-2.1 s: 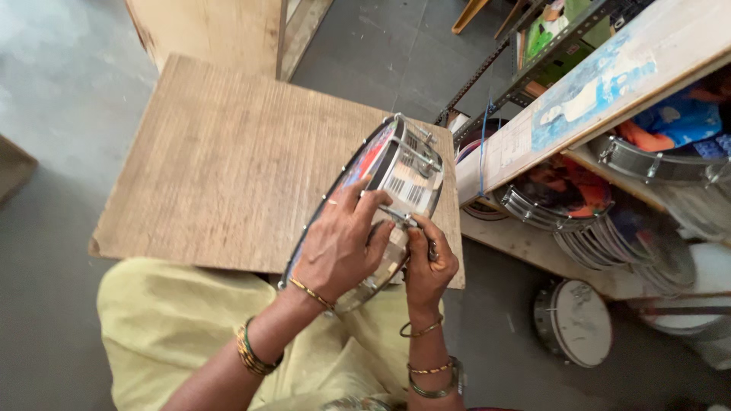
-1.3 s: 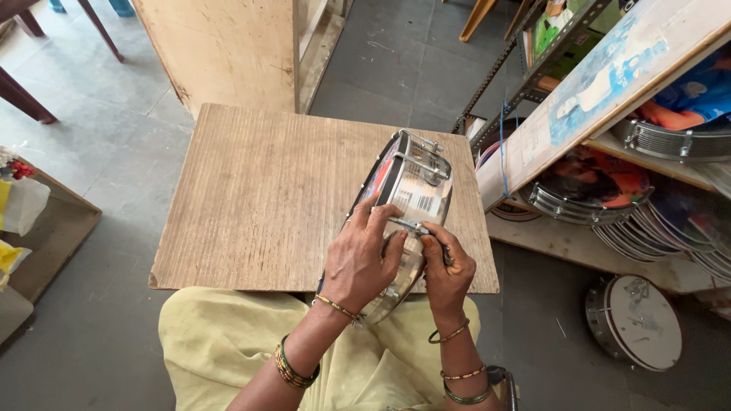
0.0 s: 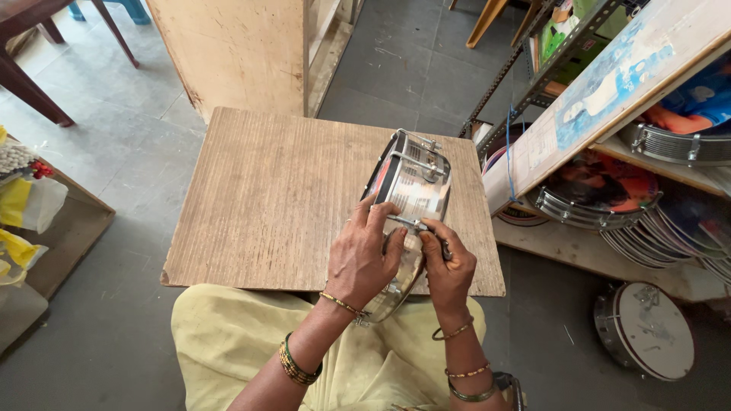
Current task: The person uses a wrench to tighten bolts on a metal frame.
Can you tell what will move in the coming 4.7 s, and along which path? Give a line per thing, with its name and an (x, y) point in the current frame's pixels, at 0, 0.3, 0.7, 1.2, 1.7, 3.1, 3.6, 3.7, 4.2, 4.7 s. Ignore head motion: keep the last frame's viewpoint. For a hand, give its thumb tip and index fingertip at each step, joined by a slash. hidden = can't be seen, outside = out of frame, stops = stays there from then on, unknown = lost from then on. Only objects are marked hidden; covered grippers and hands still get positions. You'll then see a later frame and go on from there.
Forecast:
chrome drum with colorful head: (400, 221) (400, 221) (397, 221) (399, 225) (394, 231) (375, 238) (377, 228) (380, 224) (366, 226) (366, 226)
small silver wrench: (443, 245) (440, 246) (441, 240) (439, 248) (442, 247) (416, 236) (418, 230) (416, 229) (411, 221) (409, 224)
left hand: (402, 232)/(391, 208) (403, 232)/(391, 208) (403, 232)/(390, 206) (405, 237)/(393, 211) (407, 238)/(394, 213) (378, 248)/(365, 219) (356, 287)/(344, 263) (340, 331)/(322, 320) unknown
right hand: (423, 233)/(425, 220) (419, 234)/(425, 219) (420, 228)/(422, 217) (420, 234)/(425, 218) (422, 233)/(425, 221) (395, 229)/(399, 218) (399, 224)/(403, 212) (398, 223)/(402, 212) (389, 212)/(395, 202) (385, 214)/(391, 203)

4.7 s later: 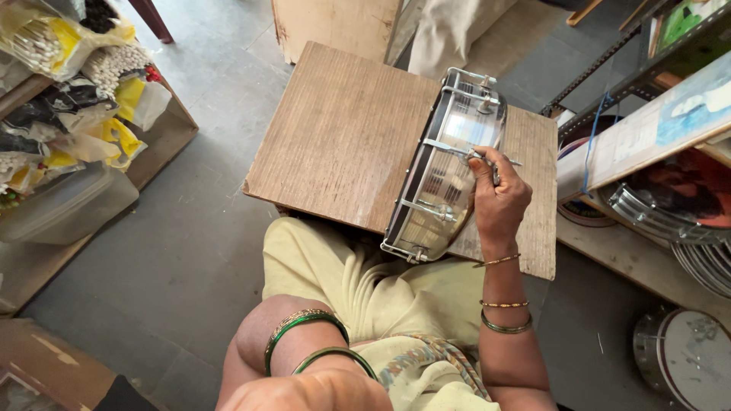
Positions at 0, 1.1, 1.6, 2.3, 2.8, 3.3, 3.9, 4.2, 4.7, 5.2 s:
chrome drum with colorful head: (448, 167) (465, 167) (473, 167) (471, 173) (467, 178) (471, 179) (469, 173) (473, 177) (482, 181) (488, 178)
small silver wrench: (493, 171) (510, 178) (517, 178) (513, 201) (507, 203) (514, 203) (525, 200) (532, 206) (578, 244) (542, 218)
left hand: outside (377, 380)/(360, 391) (424, 282)/(417, 289) (472, 150)/(455, 107) (485, 144)/(468, 99) (499, 154)/(483, 111) (516, 151)/(498, 108) (515, 150)/(513, 112) (499, 147)/(506, 114) (504, 147)/(514, 116)
right hand: (471, 158)/(479, 148) (491, 161)/(500, 156) (496, 162)/(503, 151) (491, 183)/(496, 168) (485, 188)/(490, 176) (498, 191)/(501, 185) (506, 194)/(509, 188) (514, 199)/(514, 192) (608, 232)/(601, 228) (553, 221)/(560, 214)

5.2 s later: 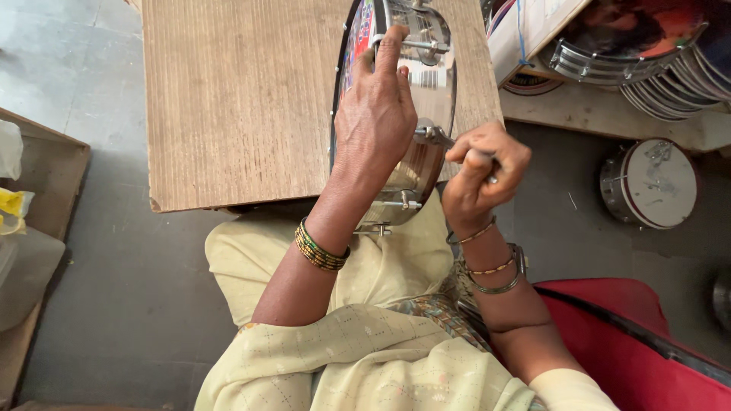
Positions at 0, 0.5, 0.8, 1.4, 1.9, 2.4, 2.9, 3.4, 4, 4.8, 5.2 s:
small silver wrench: (463, 152) (455, 97) (472, 120) (472, 135) (460, 112) (456, 156) (465, 101) (472, 153) (472, 158) (497, 126) (475, 145)
left hand: (402, 69)/(398, 24) (407, 87)/(411, 38) (403, 82)/(408, 34) (388, 79)/(390, 36) (388, 82)/(385, 35) (389, 78)/(387, 32) (396, 86)/(398, 39) (399, 83)/(402, 36) (400, 87)/(402, 40) stops
right hand: (475, 153)/(482, 139) (449, 55)/(451, 55) (489, 78)/(489, 79) (493, 125)/(502, 117) (462, 92)/(465, 81) (461, 149)/(472, 148) (479, 63)/(482, 59) (473, 136)/(482, 129) (476, 141)/(487, 133) (508, 106)/(514, 94) (475, 128)/(485, 121)

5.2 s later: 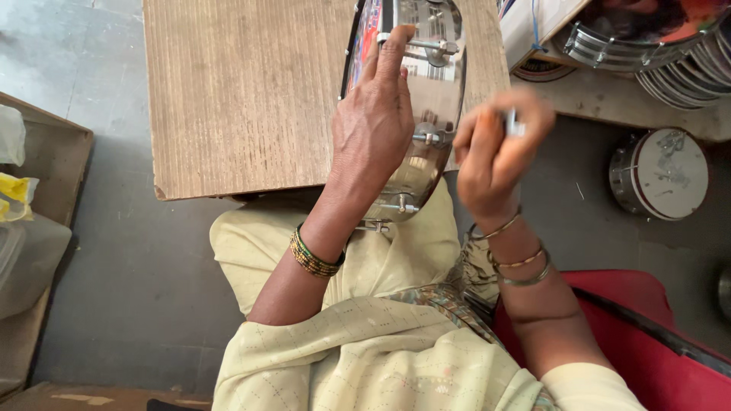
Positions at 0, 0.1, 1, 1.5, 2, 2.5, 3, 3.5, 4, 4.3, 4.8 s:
chrome drum with colorful head: (404, 112) (404, 115) (394, 113) (377, 107) (379, 111) (398, 113) (403, 110) (412, 112) (394, 116) stops
small silver wrench: (481, 130) (474, 107) (460, 101) (503, 90) (451, 136) (463, 99) (460, 102) (467, 162) (475, 120) (452, 162) (449, 122)
left hand: (400, 73)/(404, 23) (399, 77)/(403, 24) (385, 76)/(385, 26) (356, 69)/(340, 24) (361, 71)/(346, 23) (389, 78)/(383, 41) (399, 75)/(395, 45) (401, 71)/(400, 41) (382, 77)/(379, 45) (383, 72)/(380, 40) (382, 82)/(381, 51)
right hand: (482, 111)/(492, 104) (477, 76)/(481, 67) (461, 73)/(463, 63) (512, 62)/(515, 55) (453, 121)/(468, 110) (463, 63)/(461, 58) (461, 63)/(461, 48) (467, 147)/(475, 141) (475, 95)/(482, 80) (449, 168)/(463, 163) (443, 97)/(448, 85)

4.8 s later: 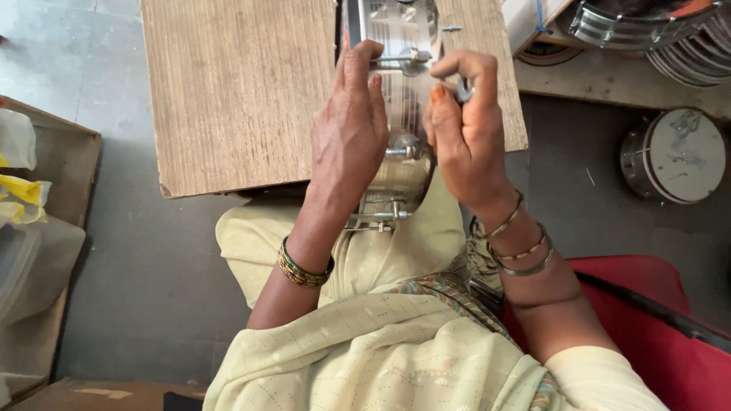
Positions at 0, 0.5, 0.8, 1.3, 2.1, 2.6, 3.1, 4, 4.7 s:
small silver wrench: (444, 118) (437, 175) (452, 173) (458, 143) (492, 140) (458, 169) (446, 105) (455, 98) (420, 90)
left hand: (376, 79)/(373, 46) (361, 71)/(355, 40) (366, 74)/(361, 43) (392, 98)/(391, 64) (387, 172)/(351, 126) (385, 168)/(352, 135) (388, 172)/(358, 161) (382, 165)/(354, 150) (375, 162)/(347, 147)
right hand: (438, 92)/(442, 80) (440, 183)/(459, 177) (452, 195)/(472, 192) (460, 121)/(466, 109) (508, 137)/(527, 120) (457, 180)/(471, 176) (449, 63)/(443, 49) (468, 56)/(467, 37) (414, 45)/(406, 28)

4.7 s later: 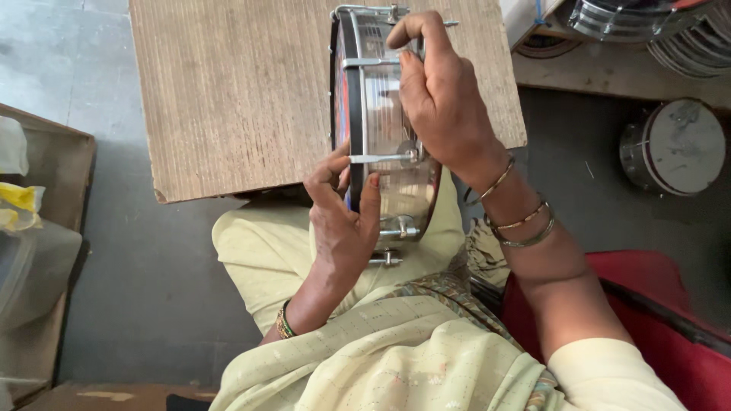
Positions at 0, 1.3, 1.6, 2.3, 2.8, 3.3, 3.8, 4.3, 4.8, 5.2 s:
chrome drum with colorful head: (386, 134) (387, 127) (385, 135) (382, 134) (381, 131) (359, 125) (360, 130) (364, 140) (367, 144) (366, 147)
small silver wrench: (419, 100) (457, 141) (423, 103) (437, 100) (445, 151) (396, 79) (391, 49) (391, 55) (394, 58) (393, 62)
left hand: (373, 174)/(344, 159) (372, 172)/(343, 155) (370, 174)/(341, 158) (368, 174)/(339, 158) (364, 169)/(335, 151) (338, 146)/(307, 131) (339, 144)/(303, 122) (340, 148)/(306, 127) (341, 152)/(310, 131) (337, 157)/(308, 122)
right hand: (412, 53)/(403, 35) (451, 123)/(460, 108) (407, 64)/(398, 51) (430, 64)/(425, 42) (443, 133)/(454, 117) (380, 55)/(386, 27) (368, 4)/outside (368, 7)/outside (373, 17)/(368, 5) (373, 24)/(370, 13)

